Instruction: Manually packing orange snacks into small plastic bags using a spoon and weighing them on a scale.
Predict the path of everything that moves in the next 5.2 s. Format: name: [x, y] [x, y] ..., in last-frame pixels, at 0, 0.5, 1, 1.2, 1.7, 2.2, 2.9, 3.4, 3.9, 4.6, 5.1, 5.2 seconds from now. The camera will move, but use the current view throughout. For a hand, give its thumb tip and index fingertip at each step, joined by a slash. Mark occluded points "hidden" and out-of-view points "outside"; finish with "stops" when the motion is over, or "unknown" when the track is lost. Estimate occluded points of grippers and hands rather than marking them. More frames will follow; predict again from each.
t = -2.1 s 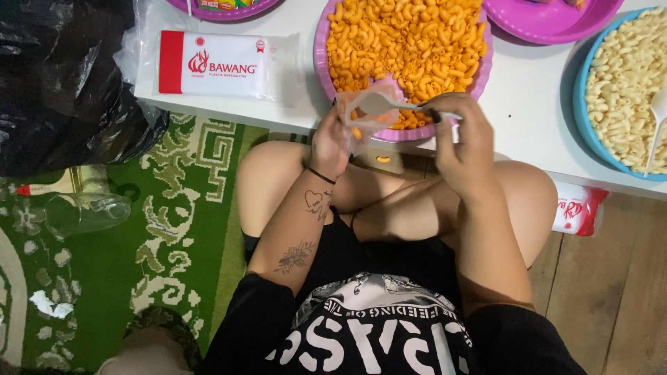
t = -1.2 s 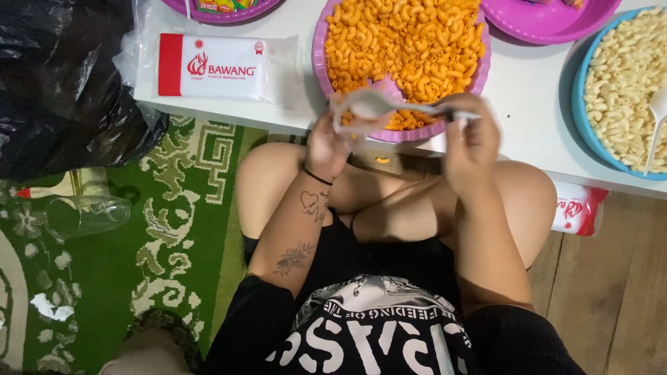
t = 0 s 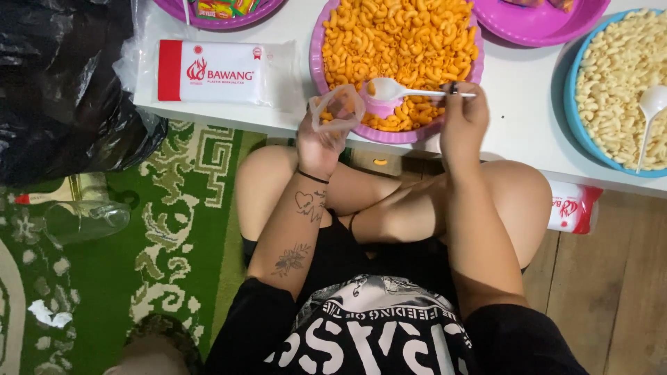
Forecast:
small clear plastic bag: [337, 112] [354, 120] [358, 123] [361, 121] [362, 110] [356, 122] [365, 130] [361, 130] [341, 109] [326, 108] [344, 114] [345, 114]
white plastic spoon: [411, 92] [391, 112] [390, 115] [389, 112] [396, 105] [392, 114] [391, 130] [399, 117] [398, 113] [405, 100] stops
left hand: [309, 102]/[329, 96] [320, 108]/[340, 109] [327, 107]/[345, 114] [334, 115]/[354, 107] [333, 100]/[363, 103] [329, 114]/[357, 107] [342, 118]/[352, 109] [332, 115]/[350, 111] [312, 102]/[346, 100] [305, 111]/[320, 91] [320, 111]/[336, 97] [325, 114]/[337, 100]
right hand: [455, 88]/[450, 91] [424, 112]/[418, 110] [419, 116]/[411, 115] [416, 117]/[403, 114] [436, 108]/[428, 104] [431, 109]/[426, 107] [417, 123]/[412, 125] [435, 117]/[425, 116] [445, 112]/[438, 112] [438, 93]/[435, 87] [432, 98]/[428, 95] [433, 101]/[427, 97]

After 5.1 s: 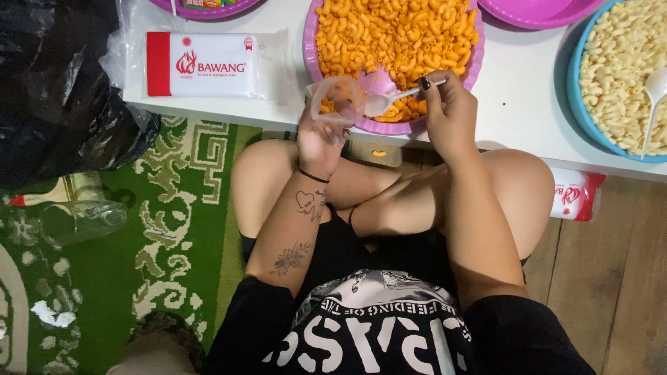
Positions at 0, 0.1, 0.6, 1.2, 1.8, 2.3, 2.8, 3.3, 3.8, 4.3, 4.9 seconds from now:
small clear plastic bag: [337, 105] [338, 106] [337, 104] [360, 115] [353, 117] [354, 116] [344, 111] [344, 111] [337, 107] [333, 105] [330, 105]
white plastic spoon: [399, 96] [401, 94] [410, 94] [390, 113] [377, 121] [391, 108] [423, 82] [406, 84] [413, 87] [411, 80] [407, 86]
left hand: [311, 104]/[328, 88] [317, 106]/[329, 91] [307, 100]/[331, 95] [325, 101]/[353, 102] [324, 96]/[349, 100] [324, 101]/[352, 98] [323, 109]/[335, 93] [321, 106]/[336, 92] [316, 104]/[329, 90] [309, 103]/[323, 83] [302, 97]/[322, 93]
right hand: [428, 87]/[424, 84] [429, 90]/[422, 86] [451, 77]/[444, 78] [422, 109]/[412, 105] [411, 126]/[396, 123] [444, 115]/[430, 112] [458, 74]/[456, 70] [437, 77]/[435, 71] [458, 74]/[455, 71] [444, 82]/[443, 72] [452, 75]/[447, 75]

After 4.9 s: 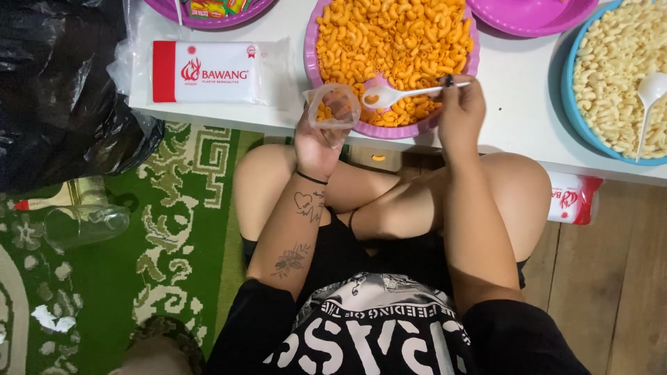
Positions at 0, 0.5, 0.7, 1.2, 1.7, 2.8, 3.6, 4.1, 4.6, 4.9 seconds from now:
small clear plastic bag: [332, 110] [334, 123] [329, 120] [357, 119] [363, 118] [357, 116] [340, 110] [336, 110] [337, 108] [349, 113]
white plastic spoon: [407, 93] [382, 112] [386, 108] [377, 125] [381, 109] [378, 114] [436, 84] [403, 90] [416, 88] [385, 111]
left hand: [305, 102]/[325, 99] [320, 107]/[338, 102] [319, 105]/[331, 100] [326, 110]/[346, 105] [332, 104]/[360, 103] [321, 101]/[357, 102] [309, 96]/[338, 97] [299, 102]/[328, 99] [302, 100]/[330, 95] [312, 98]/[343, 96]
right hand: [451, 82]/[447, 82] [428, 105]/[424, 104] [437, 99]/[433, 98] [413, 123]/[403, 121] [420, 121]/[403, 117] [413, 131]/[395, 121] [482, 97]/[476, 94] [436, 86]/[428, 87] [462, 88]/[461, 84] [435, 106]/[432, 103]

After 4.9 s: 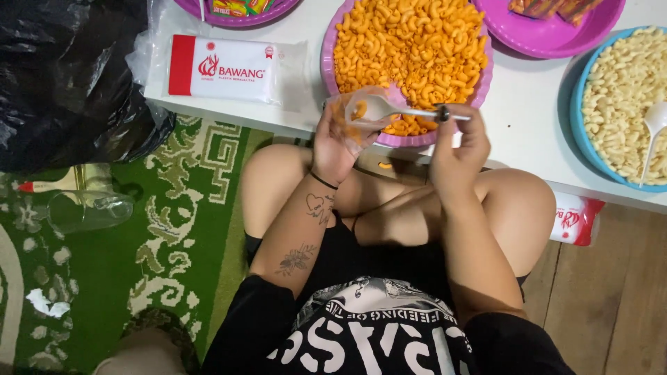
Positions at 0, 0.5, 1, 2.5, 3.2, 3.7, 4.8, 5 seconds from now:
small clear plastic bag: [359, 117] [360, 118] [358, 119] [382, 118] [378, 122] [381, 126] [377, 121] [374, 129]
white plastic spoon: [402, 110] [395, 112] [386, 119] [394, 96] stops
left hand: [324, 100]/[354, 100] [323, 104]/[350, 102] [323, 104]/[351, 103] [363, 109]/[362, 120] [366, 110]/[360, 123] [369, 109]/[363, 119] [349, 112]/[355, 119] [350, 114]/[355, 119]
right hand: [445, 112]/[443, 109] [423, 125]/[414, 123] [415, 132]/[403, 127] [437, 118]/[446, 108] [393, 131]/[394, 114] [409, 128]/[411, 107] [418, 119]/[414, 114] [401, 137]/[394, 126]

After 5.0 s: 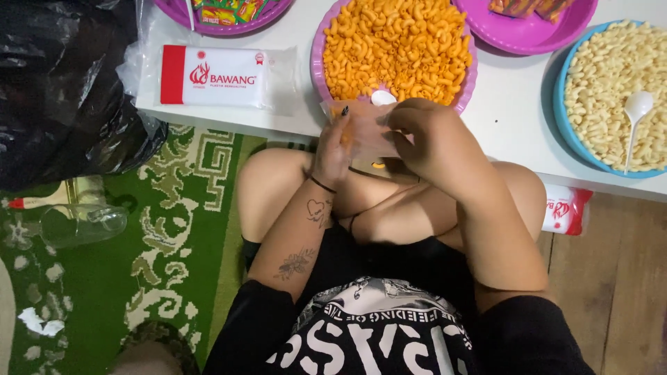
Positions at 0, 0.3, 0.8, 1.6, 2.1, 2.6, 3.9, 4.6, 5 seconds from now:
small clear plastic bag: [367, 132] [360, 128] [369, 121] [368, 126] [375, 117] [375, 119] [346, 89] stops
white plastic spoon: [385, 99] [385, 99] [385, 99] [385, 99] hidden hidden [409, 99] [407, 91] [409, 92]
left hand: [342, 119]/[348, 124] [334, 109]/[345, 115] [347, 117]/[356, 105] [392, 144]/[371, 99] [382, 156]/[358, 91] [382, 148]/[370, 104] [367, 131]/[345, 96] stops
right hand: [395, 139]/[388, 128] [385, 150]/[382, 113] [395, 135]/[390, 100] [395, 147]/[380, 103] [407, 136]/[389, 101] [400, 121]/[392, 101] [445, 94]/[443, 91] [445, 91]/[436, 90] [441, 91]/[438, 87]

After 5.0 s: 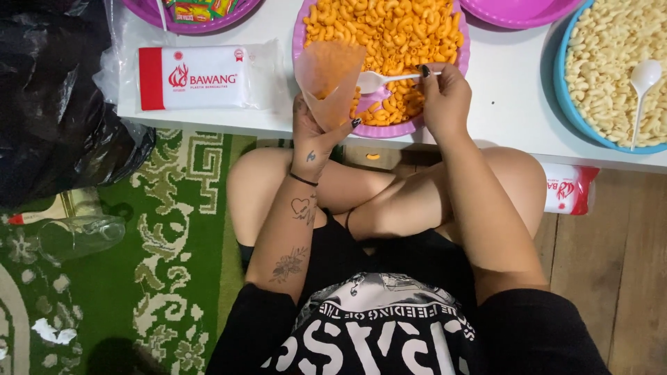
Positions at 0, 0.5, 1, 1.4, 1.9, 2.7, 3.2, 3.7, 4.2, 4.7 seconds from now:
small clear plastic bag: [329, 80] [333, 80] [348, 100] [356, 92] [350, 84] [355, 95] [356, 98] [354, 100] [355, 101] [361, 105]
white plastic spoon: [394, 78] [406, 76] [433, 56] [364, 84] [339, 92] [345, 111] [345, 107] [342, 116] [345, 115] [356, 124]
left hand: [348, 127]/[320, 89] [349, 128]/[322, 91] [356, 130]/[329, 93] [357, 129]/[328, 93] [357, 128]/[329, 91] [365, 140]/[342, 99] [368, 141]/[343, 97] [367, 142]/[346, 97] [370, 143]/[345, 94] [375, 152]/[347, 95]
right hand: [427, 75]/[424, 71] [451, 73]/[445, 67] [504, 24]/[507, 15] [396, 63]/[394, 58] [364, 88]/[351, 77] [373, 102]/[358, 98] [380, 97]/[364, 94] [375, 103]/[362, 102] [377, 104]/[366, 101] [378, 105]/[373, 103]

